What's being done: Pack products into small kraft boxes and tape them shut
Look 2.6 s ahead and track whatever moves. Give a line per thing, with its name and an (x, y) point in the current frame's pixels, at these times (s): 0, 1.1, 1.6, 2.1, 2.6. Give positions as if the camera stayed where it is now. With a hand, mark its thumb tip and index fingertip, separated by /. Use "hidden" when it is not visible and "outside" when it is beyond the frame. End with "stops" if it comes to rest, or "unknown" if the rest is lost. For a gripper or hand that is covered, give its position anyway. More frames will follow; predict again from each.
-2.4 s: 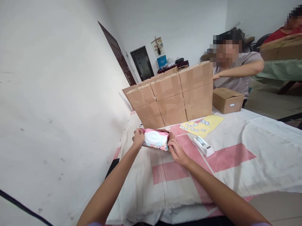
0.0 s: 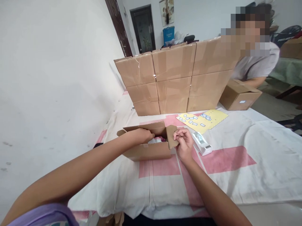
pink and white wet wipes pack: (156, 139) hidden (145, 141) hidden hidden
small kraft cardboard box: (149, 144) (147, 140) (142, 146) (144, 145) (146, 147)
right hand: (177, 136)/(178, 135) (174, 136)/(174, 136) (164, 144)/(161, 139) (162, 141)/(164, 128) (168, 137)/(168, 127)

